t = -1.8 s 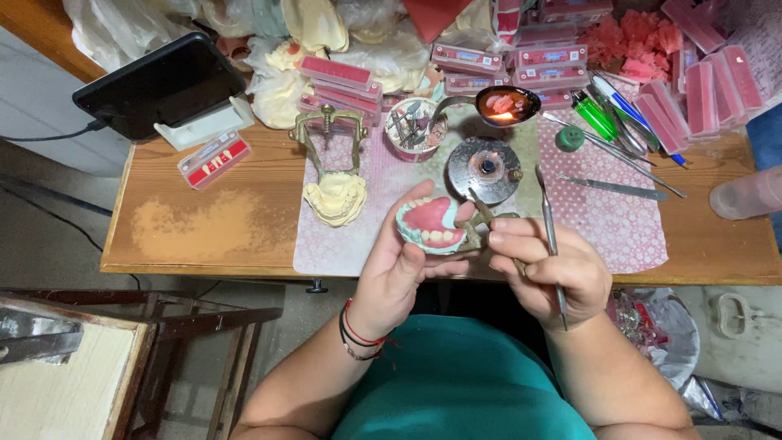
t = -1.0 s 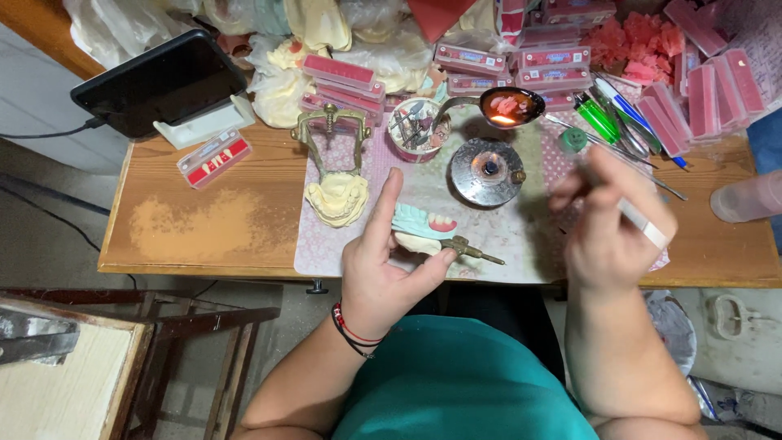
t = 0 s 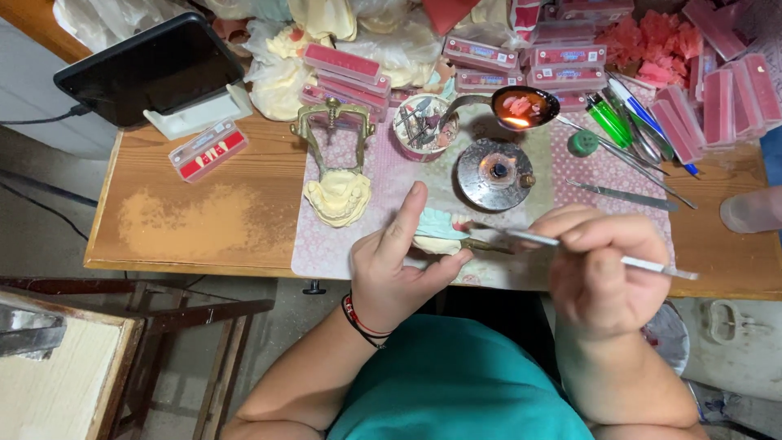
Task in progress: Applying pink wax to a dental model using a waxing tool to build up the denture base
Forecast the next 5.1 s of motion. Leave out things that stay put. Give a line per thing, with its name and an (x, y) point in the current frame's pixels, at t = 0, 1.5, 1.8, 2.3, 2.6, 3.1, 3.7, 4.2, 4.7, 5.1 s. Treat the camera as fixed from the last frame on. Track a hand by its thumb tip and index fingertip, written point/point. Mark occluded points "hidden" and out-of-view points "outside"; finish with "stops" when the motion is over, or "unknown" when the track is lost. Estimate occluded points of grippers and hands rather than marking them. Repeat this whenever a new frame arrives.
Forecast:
blue dental model with pink wax on brass articulator arm: (440, 230) (433, 225) (432, 223) (428, 221) (430, 213) (435, 212) (433, 211) (432, 211) (426, 210) (425, 210)
metal waxing tool: (586, 252) (544, 287) (549, 278) (562, 270) (620, 142) (623, 193) (547, 263) (535, 260) (545, 260) (549, 257)
left hand: (467, 250)/(415, 192) (457, 246)/(404, 182) (455, 249)/(402, 179) (453, 249)/(402, 175) (449, 248)/(406, 166) (452, 249)/(416, 169) (449, 246)/(413, 166) (450, 248)/(415, 168) (442, 246)/(410, 165) (439, 247)/(408, 164)
right hand: (603, 256)/(575, 241) (544, 294)/(533, 275) (554, 288)/(542, 272) (566, 278)/(550, 262) (637, 133)/(620, 133) (634, 185)/(615, 185) (557, 275)/(539, 258) (542, 271)/(525, 253) (556, 270)/(539, 259) (557, 267)/(542, 254)

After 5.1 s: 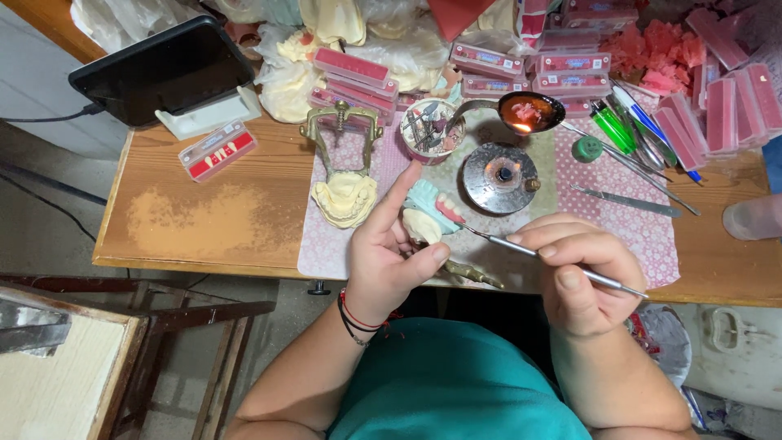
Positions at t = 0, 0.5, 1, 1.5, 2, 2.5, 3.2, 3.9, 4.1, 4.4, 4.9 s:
metal waxing tool: (555, 260) (620, 153) (613, 161) (551, 259) (553, 262) (526, 253) (521, 254) (533, 265) (548, 256) (627, 213) (631, 158)
left hand: (445, 249)/(416, 168) (434, 239)/(413, 166) (433, 239)/(427, 170) (436, 241)/(426, 171) (427, 239)/(425, 170) (406, 236)/(427, 171) (409, 236)/(432, 171) (430, 240)/(442, 182) (432, 244)/(444, 182) (434, 245)/(439, 183) (420, 241)/(429, 184)
right hand: (562, 270)/(547, 257) (637, 146)/(616, 143) (623, 152)/(606, 148) (567, 270)/(545, 256) (570, 273)/(551, 260) (556, 264)/(521, 248) (544, 271)/(516, 255) (541, 281)/(515, 256) (556, 265)/(528, 244) (636, 211)/(615, 196) (652, 152)/(644, 148)

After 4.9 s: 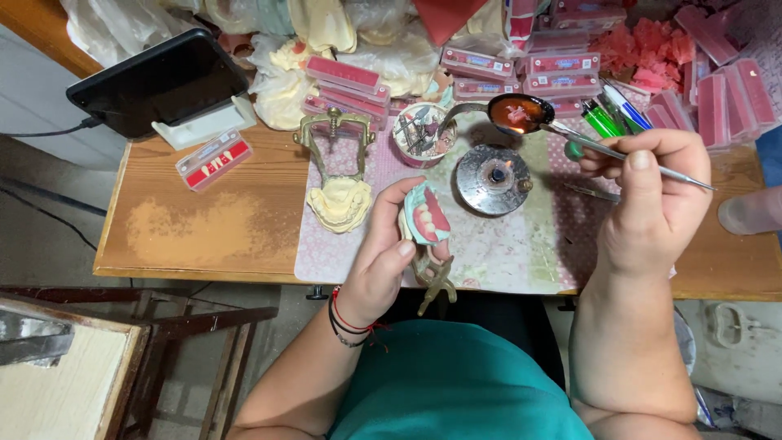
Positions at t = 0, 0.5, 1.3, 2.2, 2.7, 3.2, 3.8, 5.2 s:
blue dental model with pink wax on brass articulator arm: (425, 215) (418, 225) (421, 223) (430, 235) stops
metal waxing tool: (618, 155) (581, 189) (586, 200) (590, 215) (596, 205) (594, 206) (593, 210) (573, 188)
left hand: (411, 243)/(421, 186) (437, 249)/(430, 188) (441, 247)/(438, 198) (451, 256)/(451, 206) (442, 257)/(451, 206) (439, 258)/(448, 209) (449, 258)/(445, 217) (448, 259)/(447, 214)
right hand: (638, 149)/(631, 145) (597, 182)/(574, 179) (594, 186)/(577, 191) (602, 199)/(576, 208) (616, 192)/(589, 197) (608, 193)/(585, 197) (609, 196)/(585, 200) (585, 175)/(567, 178)

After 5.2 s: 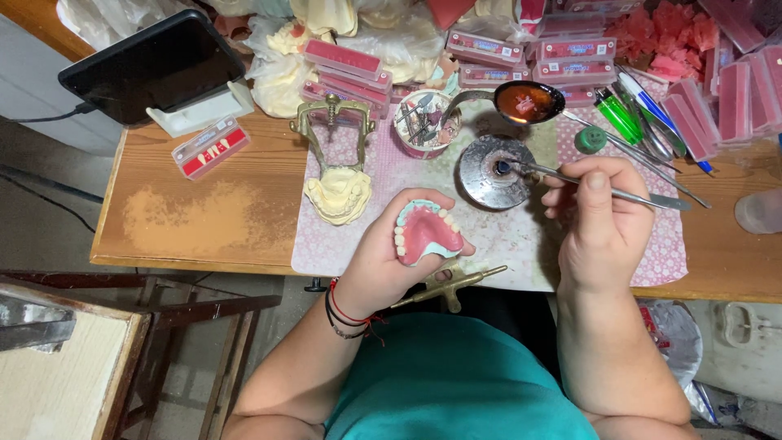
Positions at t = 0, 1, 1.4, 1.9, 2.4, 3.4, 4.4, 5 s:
metal waxing tool: (582, 183) (588, 189) (585, 200) (528, 301) (511, 309) (541, 280) (528, 231) (541, 254)
right hand: (595, 170)/(575, 172) (597, 176)/(581, 178) (594, 190)/(582, 187) (525, 310)/(511, 285) (500, 315)/(490, 295) (546, 276)/(526, 269) (559, 221)/(532, 222) (569, 254)/(533, 251)

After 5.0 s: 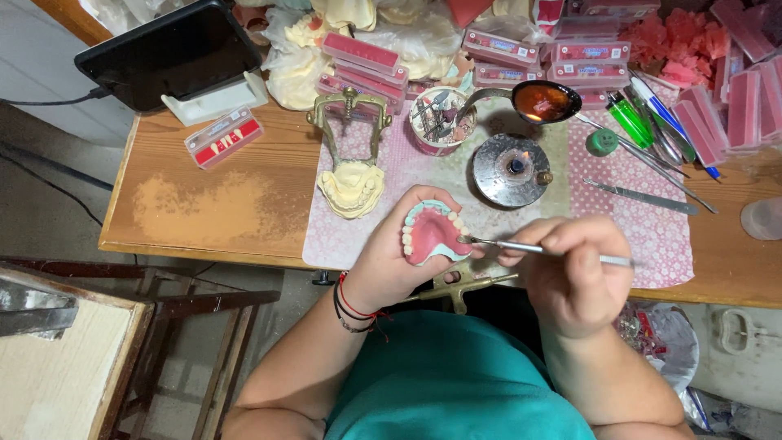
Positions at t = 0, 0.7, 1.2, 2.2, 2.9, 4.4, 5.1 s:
metal waxing tool: (557, 252) (540, 299) (630, 146) (574, 243) (569, 244) (555, 242) (564, 253)
right hand: (585, 252)/(549, 249) (537, 317)/(524, 285) (635, 137)/(622, 134) (597, 247)/(573, 238) (589, 248)/(567, 240) (579, 241)/(555, 237) (585, 258)/(561, 249)

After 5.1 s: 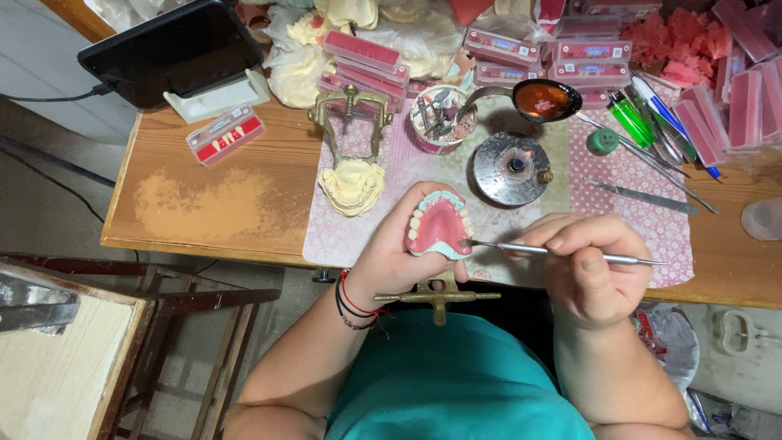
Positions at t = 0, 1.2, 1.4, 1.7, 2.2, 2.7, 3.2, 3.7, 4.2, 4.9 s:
blue dental model with pink wax on brass articulator arm: (439, 225) (437, 222) (416, 211) (400, 218) (471, 265) (479, 287) (457, 256) (449, 219) stops
metal waxing tool: (563, 252) (600, 223) (566, 246) (515, 249) (614, 185) (576, 169) (661, 140) (644, 137) (605, 205) (536, 230)
left hand: (458, 260)/(457, 207) (456, 249)/(463, 204) (439, 227)/(435, 190) (429, 223)/(404, 182) (491, 298)/(474, 220) (494, 319)/(492, 248) (483, 289)/(464, 224) (467, 241)/(448, 191) (465, 236)/(440, 192) (464, 239)/(435, 191)
right hand: (584, 257)/(560, 249) (596, 242)/(576, 222) (479, 307)/(541, 275) (458, 272)/(497, 275) (551, 212)/(609, 206) (525, 205)/(570, 190) (674, 131)/(650, 117) (650, 125)/(635, 126) (630, 196)/(603, 198) (553, 227)/(534, 224)

